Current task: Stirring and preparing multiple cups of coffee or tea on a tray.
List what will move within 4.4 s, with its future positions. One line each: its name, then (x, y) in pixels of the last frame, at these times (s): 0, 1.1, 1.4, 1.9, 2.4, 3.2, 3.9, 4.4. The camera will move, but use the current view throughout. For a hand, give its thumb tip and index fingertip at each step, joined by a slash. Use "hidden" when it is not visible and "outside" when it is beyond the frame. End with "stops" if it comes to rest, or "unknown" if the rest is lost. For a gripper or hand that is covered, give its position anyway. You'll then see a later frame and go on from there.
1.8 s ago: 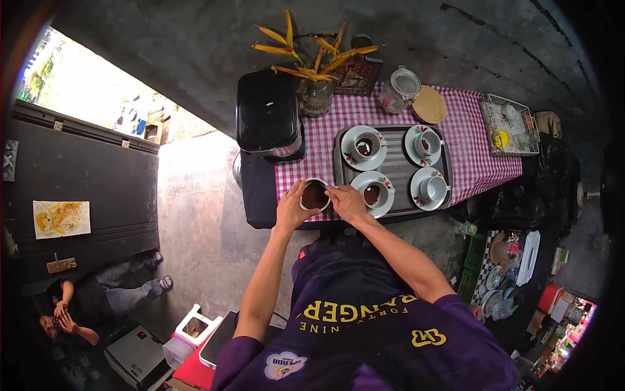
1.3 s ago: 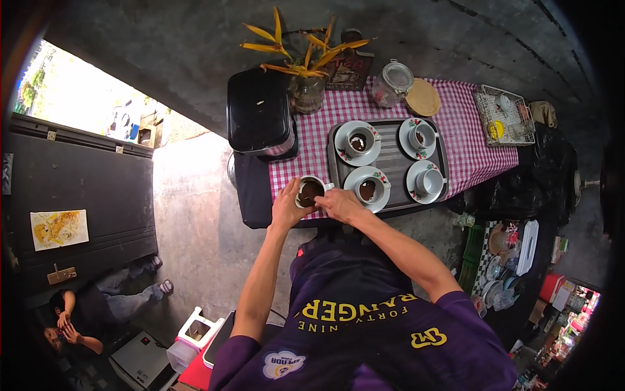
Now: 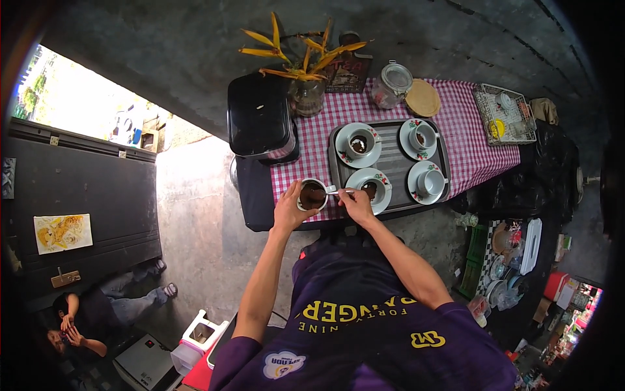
small metal spoon: (330, 194) (330, 194) (328, 194) (328, 193) (330, 193) (413, 190) (431, 189) (431, 190)
right hand: (340, 189)/(339, 199) (340, 191)/(337, 195) (338, 192)/(335, 194) (339, 192)/(334, 194) (339, 191)/(335, 196) (429, 192)/(421, 197) (441, 192)/(433, 195) (441, 192)/(434, 195)

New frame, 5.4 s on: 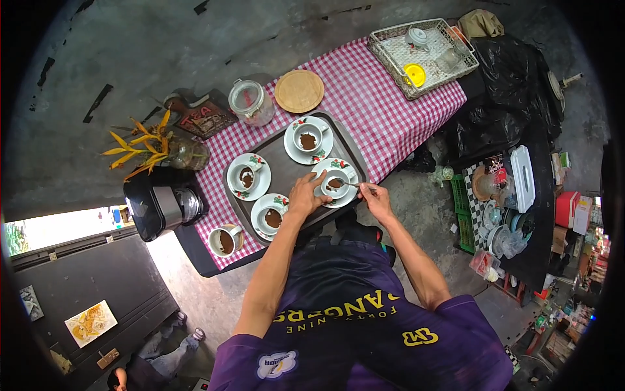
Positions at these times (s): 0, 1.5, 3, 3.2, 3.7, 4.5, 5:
white mug of coffee grounds: (225, 241) (225, 241) (225, 241) (225, 241) (229, 239) (236, 235) (236, 235)
small metal spoon: (351, 184) (351, 178) (348, 186) (351, 182) (260, 220) (234, 240) (240, 243)
right hand: (361, 183)/(355, 185) (365, 181)/(360, 180) (360, 188)/(357, 186) (365, 181)/(359, 183) (271, 217)/(271, 224) (236, 242)/(237, 235) (246, 249)/(243, 243)

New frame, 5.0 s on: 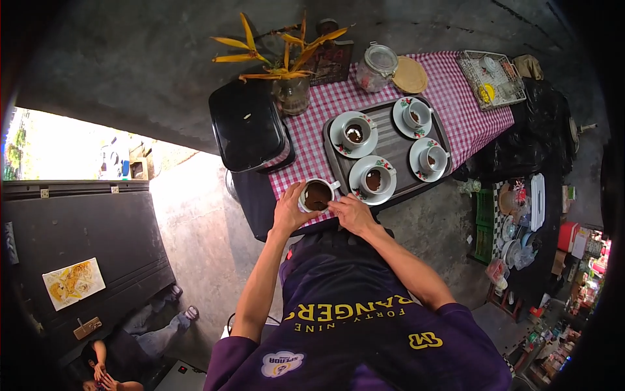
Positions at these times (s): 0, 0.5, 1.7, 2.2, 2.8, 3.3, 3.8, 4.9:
small metal spoon: (326, 203) (314, 200) (336, 194) (335, 196) (336, 197) (335, 197) (334, 198) (370, 185)
left hand: (318, 214)/(303, 180) (317, 214)/(304, 181) (319, 215)/(305, 181) (319, 215)/(303, 182) (319, 215)/(303, 182) (318, 215)/(303, 182) (318, 214)/(303, 182) (327, 198)/(313, 171)
right hand: (333, 210)/(329, 203) (328, 210)/(318, 201) (348, 192)/(345, 202) (345, 195)/(340, 197) (346, 194)/(342, 201) (347, 192)/(345, 200) (346, 191)/(344, 202) (385, 183)/(379, 189)

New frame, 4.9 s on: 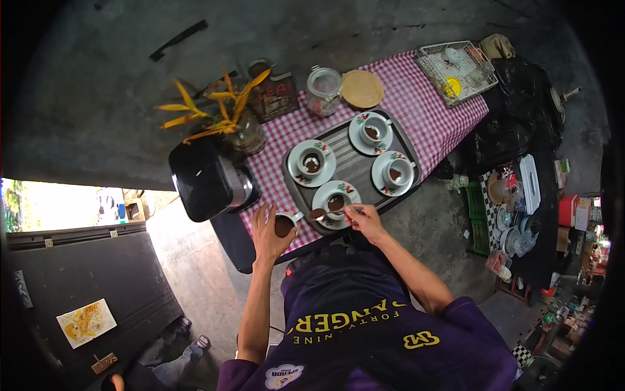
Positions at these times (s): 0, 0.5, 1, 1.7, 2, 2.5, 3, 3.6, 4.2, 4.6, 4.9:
small metal spoon: (332, 212) (404, 173) (403, 179) (404, 172) (403, 168) (401, 173) (398, 179) (398, 177) (396, 181) (402, 174) (393, 136)
left hand: (293, 229)/(275, 206) (389, 194)/(381, 165) (391, 195)/(382, 165) (390, 196)/(382, 166) (390, 195)/(382, 165) (390, 196)/(382, 165) (390, 196)/(382, 165) (390, 195)/(383, 165) (391, 195)/(382, 165) (399, 194)/(383, 165) (379, 156)/(360, 136)
right hand: (347, 208)/(342, 214) (421, 173)/(413, 176) (416, 178)/(409, 179) (416, 172)/(408, 173) (414, 169)/(408, 169) (412, 174)/(409, 172) (403, 181)/(403, 178) (405, 184)/(403, 178) (407, 185)/(407, 183) (414, 168)/(410, 170) (405, 137)/(402, 139)

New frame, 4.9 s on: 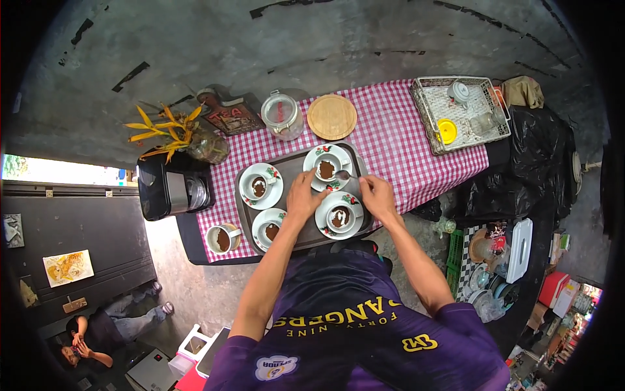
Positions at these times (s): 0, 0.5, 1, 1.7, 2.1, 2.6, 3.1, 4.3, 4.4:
small metal spoon: (351, 177) (333, 172) (330, 173) (330, 175) (330, 176) (334, 172) (341, 173) (355, 206) (356, 211)
left hand: (330, 194)/(316, 168) (327, 188)/(322, 158) (327, 185)/(321, 157) (329, 185)/(322, 157) (330, 185)/(321, 156) (329, 185)/(322, 156) (329, 185)/(322, 155) (336, 235)/(327, 203) (337, 235)/(329, 203)
right hand: (363, 181)/(362, 182) (341, 184)/(342, 176) (336, 183)/(339, 174) (335, 183)/(338, 173) (337, 185)/(341, 176) (344, 183)/(342, 175) (347, 181)/(350, 179) (366, 206)/(367, 207) (367, 212)/(368, 213)

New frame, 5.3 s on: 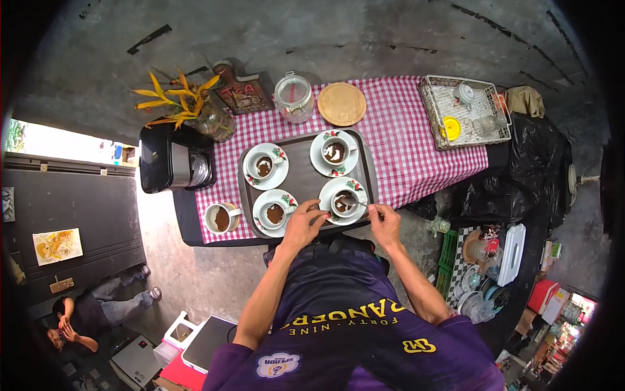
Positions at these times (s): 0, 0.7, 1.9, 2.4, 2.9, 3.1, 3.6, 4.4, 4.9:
small metal spoon: (357, 202) (237, 216) (242, 225) (277, 218) (355, 209) (353, 208) (357, 207) (360, 204) (360, 202)
left hand: (326, 218)/(326, 210) (225, 231)/(210, 205) (227, 231)/(218, 204) (232, 224)/(222, 198) (323, 223)/(321, 196) (335, 221)/(330, 195) (336, 218)/(333, 189) stops
right hand: (370, 208)/(371, 207) (245, 216)/(248, 216) (247, 223)/(251, 229) (291, 220)/(288, 224) (366, 213)/(362, 214) (363, 213)/(360, 214) (368, 211)/(363, 211) (370, 209)/(367, 208) (372, 209)/(369, 206)

